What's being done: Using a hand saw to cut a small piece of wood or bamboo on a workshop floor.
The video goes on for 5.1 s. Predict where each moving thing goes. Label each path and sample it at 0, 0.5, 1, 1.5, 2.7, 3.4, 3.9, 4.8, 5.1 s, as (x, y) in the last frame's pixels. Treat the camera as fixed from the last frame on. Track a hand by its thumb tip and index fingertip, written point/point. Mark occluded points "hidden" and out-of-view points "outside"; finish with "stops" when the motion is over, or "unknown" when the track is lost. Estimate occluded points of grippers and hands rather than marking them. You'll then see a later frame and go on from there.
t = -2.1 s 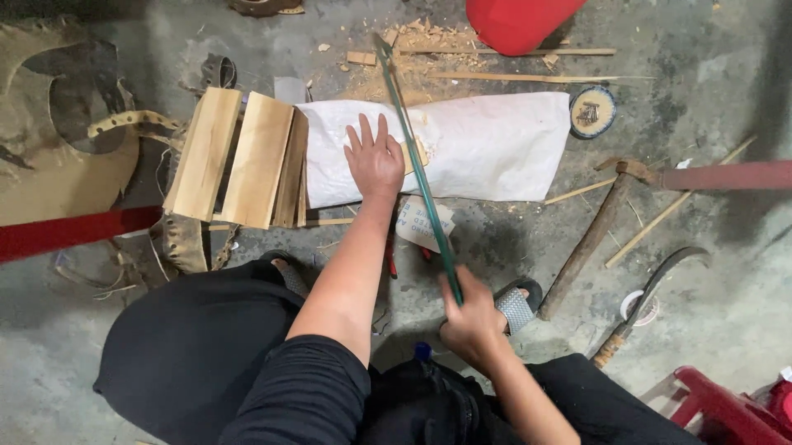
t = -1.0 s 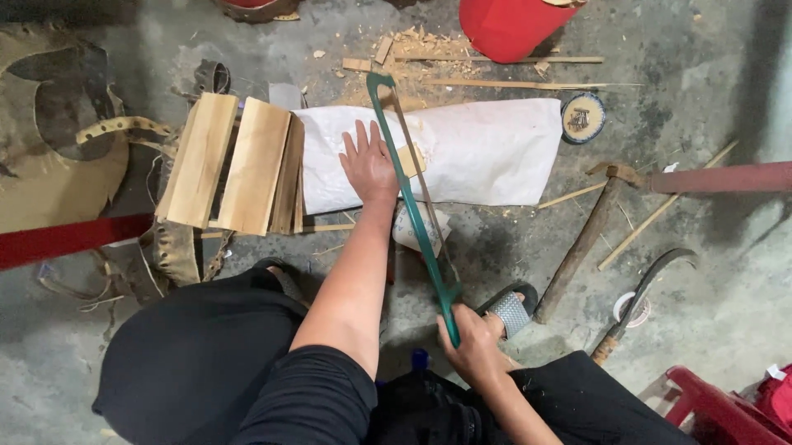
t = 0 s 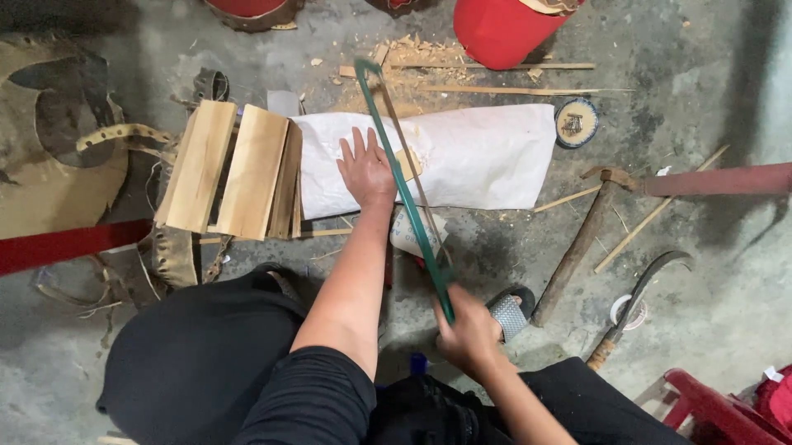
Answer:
green hacksaw: (405, 192) (398, 175) (393, 154) (388, 142) (385, 134) (446, 194) (413, 196) (395, 149) (410, 194)
right hand: (437, 303)/(444, 313) (428, 295)/(428, 294) (420, 261)/(426, 269) (413, 252)/(426, 260) (417, 239)/(432, 244) (457, 296)/(455, 297) (447, 305)/(455, 316) (421, 252)/(430, 258) (441, 307)/(455, 308)

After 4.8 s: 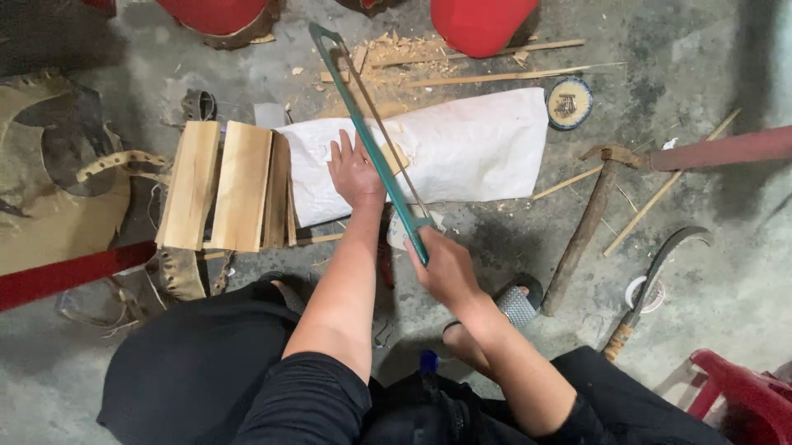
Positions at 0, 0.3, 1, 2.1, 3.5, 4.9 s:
green hacksaw: (371, 146) (394, 190) (372, 145) (366, 141) (383, 157) (405, 127)
right hand: (407, 247)/(417, 252) (433, 301)/(447, 301) (403, 249)/(417, 256) (395, 246)/(407, 251) (408, 256)/(422, 265) (434, 232)/(433, 250)

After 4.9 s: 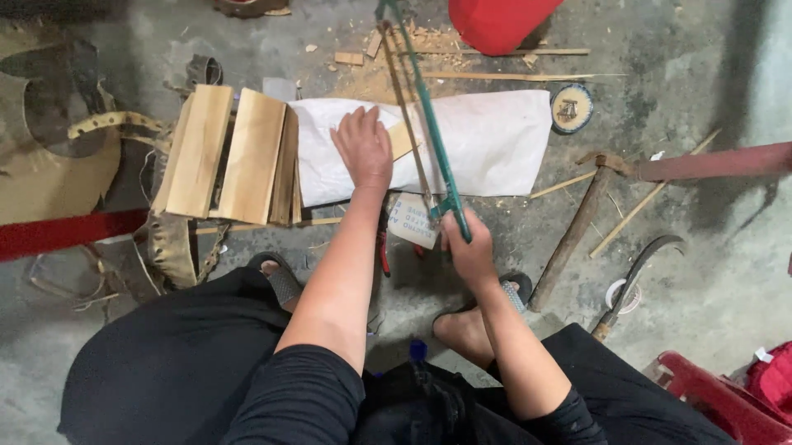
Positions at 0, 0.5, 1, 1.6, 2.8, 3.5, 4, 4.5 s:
green hacksaw: (428, 109) (444, 110) (421, 119) (433, 120) (436, 124) (426, 97) (428, 109) (432, 123)
left hand: (378, 124)/(377, 109) (393, 127)/(392, 124) (395, 122)/(393, 120) (389, 125)/(392, 124) (396, 121)/(400, 126) stops
right hand: (448, 215)/(445, 234) (458, 216)/(452, 238) (446, 220)/(444, 237) (455, 222)/(453, 238) (452, 223)/(453, 238) (435, 189)/(438, 210) (438, 207)/(439, 227) (442, 225)/(439, 237)

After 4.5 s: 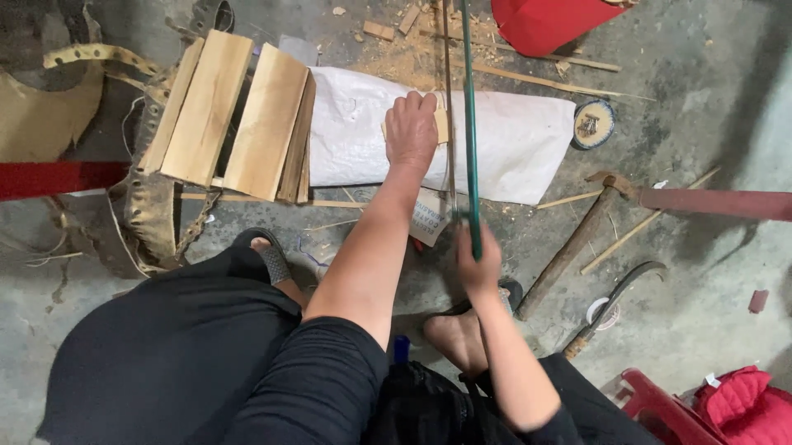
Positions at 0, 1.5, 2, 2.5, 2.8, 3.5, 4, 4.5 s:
green hacksaw: (470, 117) (467, 152) (472, 154) (475, 148) (473, 109) (475, 150) (476, 146) (476, 139)
right hand: (463, 228)/(456, 239) (458, 273)/(457, 283) (472, 270)/(463, 286) (472, 265)/(463, 281) (467, 231)/(465, 247) (472, 262)/(463, 283) (473, 262)/(464, 284) (477, 257)/(467, 275)

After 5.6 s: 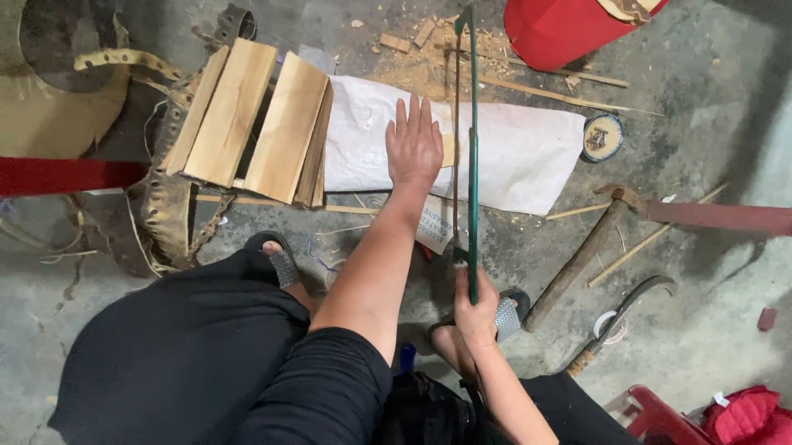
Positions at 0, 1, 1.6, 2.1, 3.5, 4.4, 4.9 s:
green hacksaw: (473, 151) (450, 135) (452, 112) (457, 103) (451, 184) (458, 171) (457, 156)
right hand: (462, 270)/(456, 282) (450, 252)/(449, 265) (440, 232)/(445, 243) (444, 219)/(451, 229) (453, 302)/(462, 302) (457, 281)/(460, 297) (454, 268)/(461, 280)

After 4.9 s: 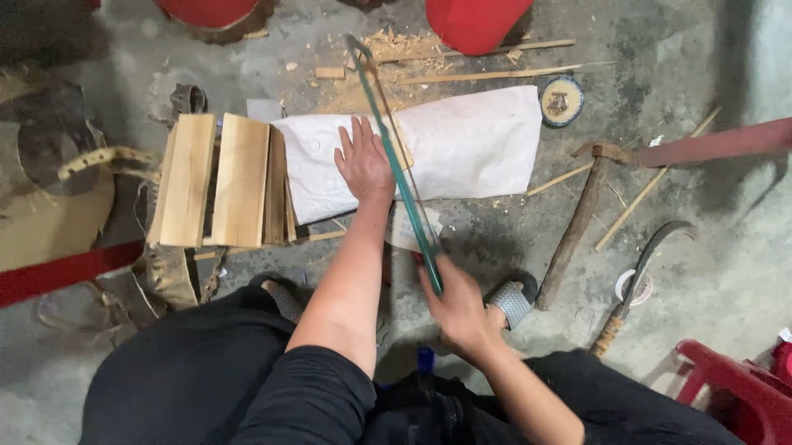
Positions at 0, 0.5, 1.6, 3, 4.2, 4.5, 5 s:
green hacksaw: (395, 166) (393, 162) (408, 192) outside outside outside outside
small flat wood piece: (397, 155) (399, 155) (401, 154) (392, 178) (389, 170) (398, 150) (493, 210)
left hand: (375, 137)/(364, 119) (374, 137)/(363, 120) (377, 137)/(366, 118) (372, 168)/(375, 165) (386, 192)/(376, 160) (388, 154)/(399, 143) (495, 224)/(511, 189)
right hand: (418, 272)/(429, 281) (413, 267)/(421, 277) (429, 306)/(444, 310) outside outside outside outside

